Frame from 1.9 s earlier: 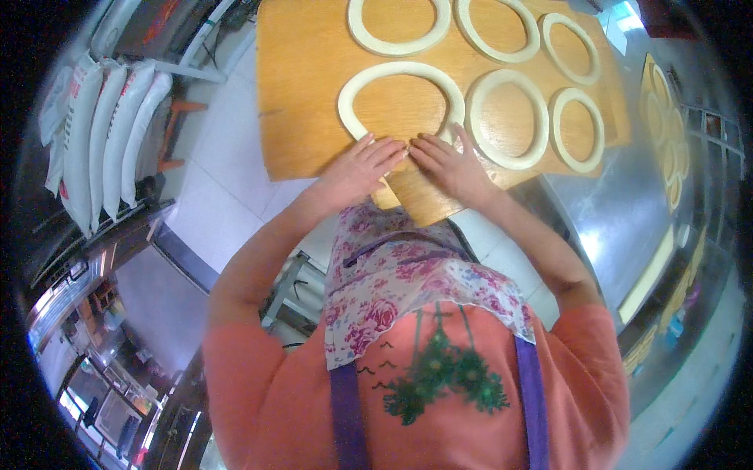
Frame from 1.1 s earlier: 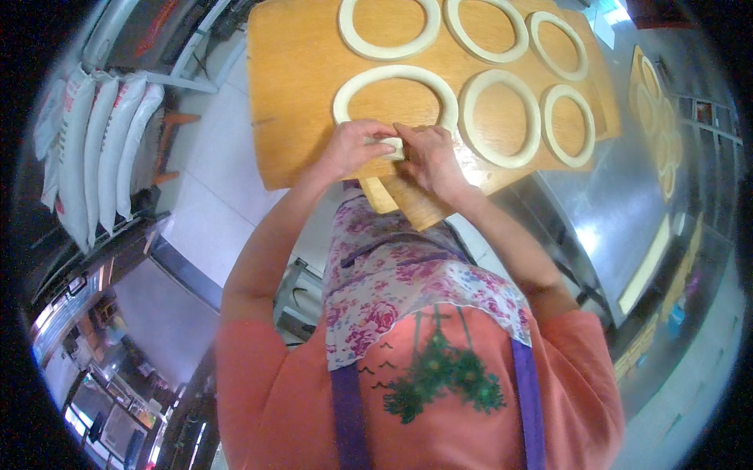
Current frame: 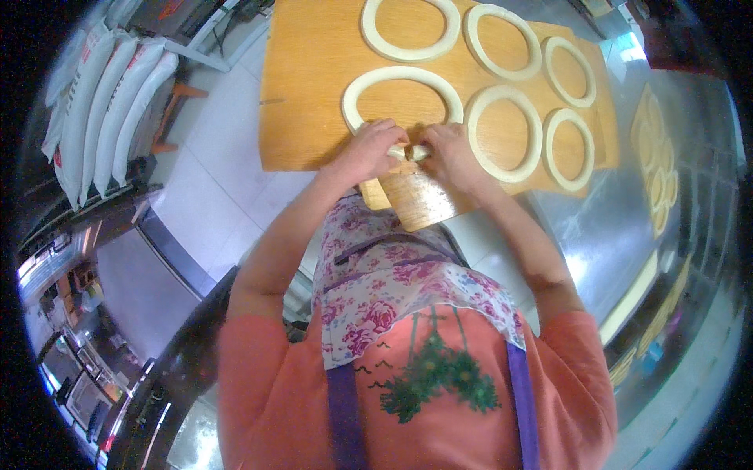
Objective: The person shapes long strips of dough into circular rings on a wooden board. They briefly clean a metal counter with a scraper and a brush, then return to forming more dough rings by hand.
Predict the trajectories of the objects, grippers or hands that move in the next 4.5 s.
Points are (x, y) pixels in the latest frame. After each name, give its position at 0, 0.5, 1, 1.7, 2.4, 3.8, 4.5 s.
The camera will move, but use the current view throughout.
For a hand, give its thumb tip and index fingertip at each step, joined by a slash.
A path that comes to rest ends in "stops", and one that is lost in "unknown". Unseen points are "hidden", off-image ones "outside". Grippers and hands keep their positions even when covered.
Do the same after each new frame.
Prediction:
left hand: (397, 163)/(404, 141) (398, 156)/(412, 136) (400, 146)/(404, 126) (406, 142)/(401, 130) (412, 144)/(413, 133) (405, 144)/(407, 134) (395, 142)/(408, 120)
right hand: (425, 162)/(420, 138) (423, 153)/(422, 140) (424, 156)/(422, 139) (425, 140)/(428, 132) (430, 149)/(425, 135) (425, 152)/(422, 137) (414, 151)/(414, 132)

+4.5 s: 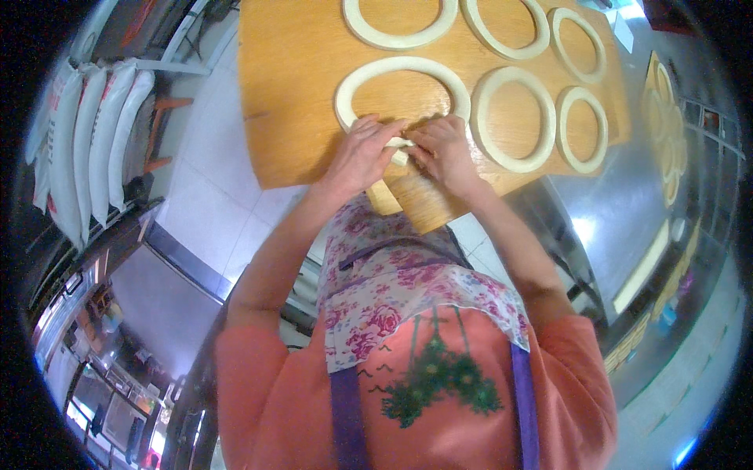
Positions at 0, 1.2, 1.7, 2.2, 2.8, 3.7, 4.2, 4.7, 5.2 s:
left hand: (391, 150)/(402, 124) (401, 155)/(405, 141) (398, 154)/(400, 143) (402, 155)/(406, 146) (382, 161)/(388, 142) (380, 163)/(386, 147) (394, 160)/(404, 144) (394, 168)/(406, 151) (396, 145)/(408, 121)
right hand: (412, 156)/(410, 136) (428, 148)/(418, 130) (425, 159)/(420, 142) (419, 157)/(415, 145) (417, 159)/(415, 144) (408, 161)/(410, 148) (420, 159)/(416, 146) (425, 174)/(421, 157) (413, 174)/(412, 154)

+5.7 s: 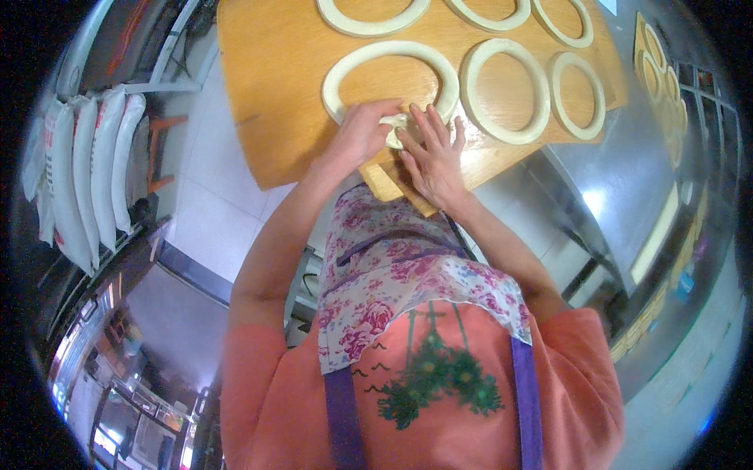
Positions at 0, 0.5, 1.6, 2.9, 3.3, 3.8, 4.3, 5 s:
left hand: (390, 127)/(398, 103) (404, 129)/(409, 105) (402, 116)/(408, 113) (403, 133)/(410, 111) (401, 162)/(409, 138) (354, 123)/(334, 96) (344, 95)/(339, 73) (365, 71)/(358, 53)
right hand: (405, 156)/(402, 132) (437, 167)/(431, 143) (407, 157)/(418, 139) (446, 150)/(449, 133) (462, 143)/(462, 127) (423, 74)/(437, 57) (433, 76)/(437, 56) (409, 66)/(413, 43)

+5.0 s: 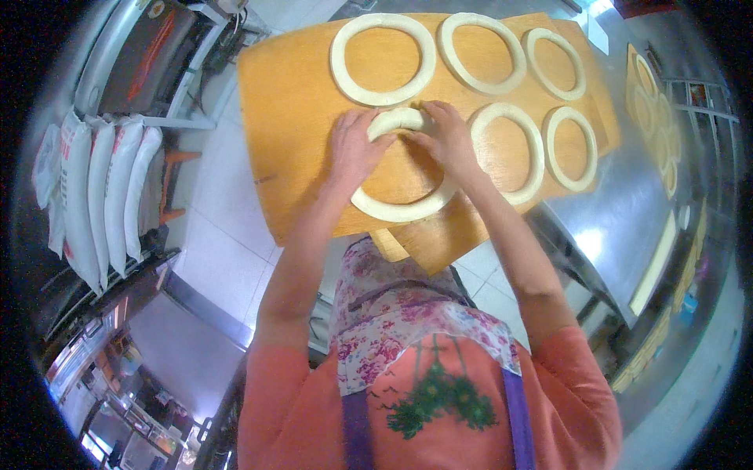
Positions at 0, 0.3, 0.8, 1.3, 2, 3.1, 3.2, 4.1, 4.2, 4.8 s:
left hand: (380, 136)/(374, 118) (392, 145)/(387, 128) (392, 140)/(393, 125) (395, 139)/(396, 123) (396, 133)/(409, 109) (421, 130)/(435, 121) (419, 130)/(436, 119) (386, 142)/(383, 112) (367, 153)/(356, 124) (365, 191)/(345, 155)
right hand: (420, 133)/(423, 110) (412, 142)/(414, 125) (413, 142)/(414, 127) (405, 140)/(407, 121) (417, 136)/(418, 118) (437, 219)/(429, 198) (439, 224)/(433, 205) (413, 134)/(417, 115) (403, 135)/(404, 111) (393, 132)/(395, 113)

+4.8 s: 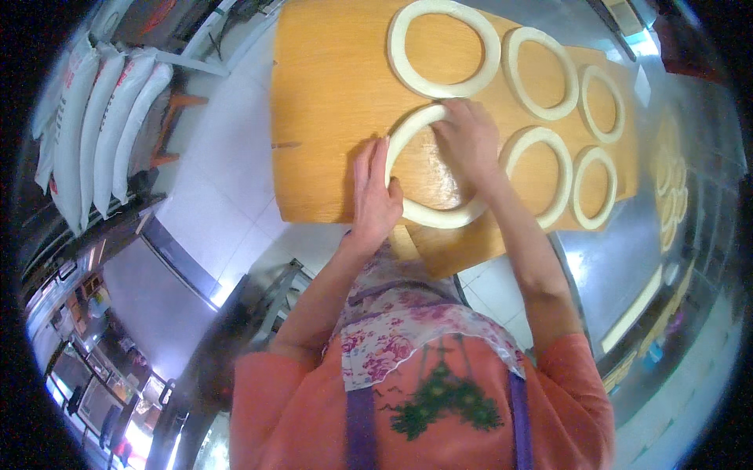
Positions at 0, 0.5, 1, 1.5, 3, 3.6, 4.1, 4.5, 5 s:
dough strip shaped into a ring: (440, 166) (437, 168) (448, 174) (448, 173) (491, 303) outside outside outside outside
wooden board with dough rings: (488, 117) (488, 117) (488, 117) (488, 117) (467, 250) outside outside outside outside
left hand: (392, 180)/(383, 138) (400, 223)/(412, 205) (396, 160)/(388, 127) (390, 145)/(373, 112) (343, 374)/(323, 342) outside outside outside (391, 469)/(386, 463)
right hand: (436, 126)/(444, 106) (440, 232)/(436, 208) (472, 152)/(483, 132) (473, 145)/(486, 126) (605, 210)/(601, 196) (616, 298)/(623, 281) (329, 461)/(309, 454) (293, 445)/(287, 442) (337, 429)/(339, 414)

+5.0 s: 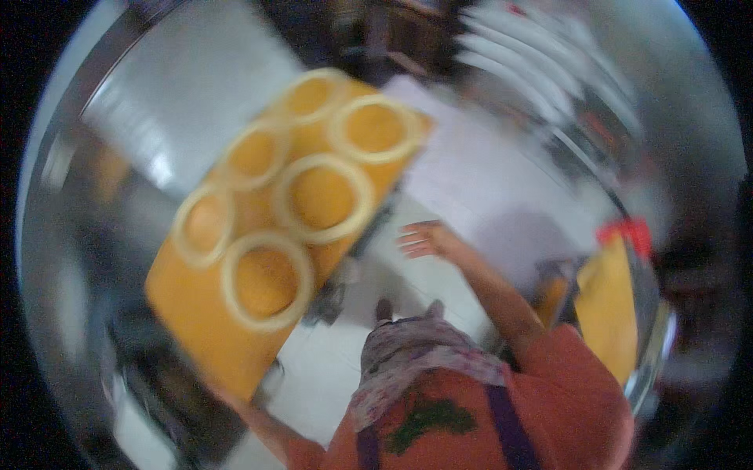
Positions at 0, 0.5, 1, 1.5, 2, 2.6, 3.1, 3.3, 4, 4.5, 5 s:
wooden board with dough rings: (273, 209) (534, 308) stops
empty wooden board: (607, 308) (607, 308) (607, 308) (596, 323) (579, 293) (552, 259) (552, 259) (552, 259) (552, 259) (552, 259) hidden
white plastic dough scraper: (611, 373) (611, 373) (611, 373) (611, 373) (611, 373) (611, 373) (624, 352) (620, 370) outside outside outside
left hand: (227, 338)/(225, 329) (388, 290)/(386, 290) (564, 304)/(554, 305) (561, 314)/(558, 312) (567, 321)/(564, 322) (619, 375)/(619, 361) (613, 358)/(614, 351) (612, 372)/(613, 366) (520, 463)/(515, 460) (501, 424)/(496, 422) (497, 420)/(496, 419)
right hand: (413, 226)/(402, 231) (482, 343)/(477, 338) (493, 449)/(491, 445) (508, 444)/(505, 441) (530, 440)/(523, 439) (523, 453)/(519, 455) (538, 441)/(532, 445) (548, 443)/(542, 446) outside outside outside

